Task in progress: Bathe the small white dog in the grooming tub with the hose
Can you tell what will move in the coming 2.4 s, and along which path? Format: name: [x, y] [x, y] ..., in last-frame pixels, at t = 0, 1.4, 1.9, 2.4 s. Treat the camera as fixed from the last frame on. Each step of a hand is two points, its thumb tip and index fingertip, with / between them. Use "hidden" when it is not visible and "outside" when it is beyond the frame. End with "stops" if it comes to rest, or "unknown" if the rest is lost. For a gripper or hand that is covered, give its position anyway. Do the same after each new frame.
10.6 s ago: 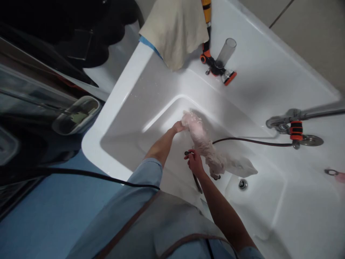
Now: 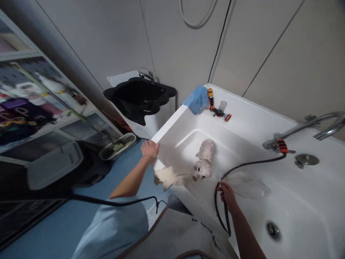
dark hose with spray nozzle: [218, 209] [232, 212] [229, 207] [232, 213]
beige towel: [171, 177] [171, 177] [192, 179] [216, 182]
right hand: [220, 183]/[220, 184] [248, 204]/[252, 208] [275, 211]/[276, 213] [275, 216]/[276, 217]

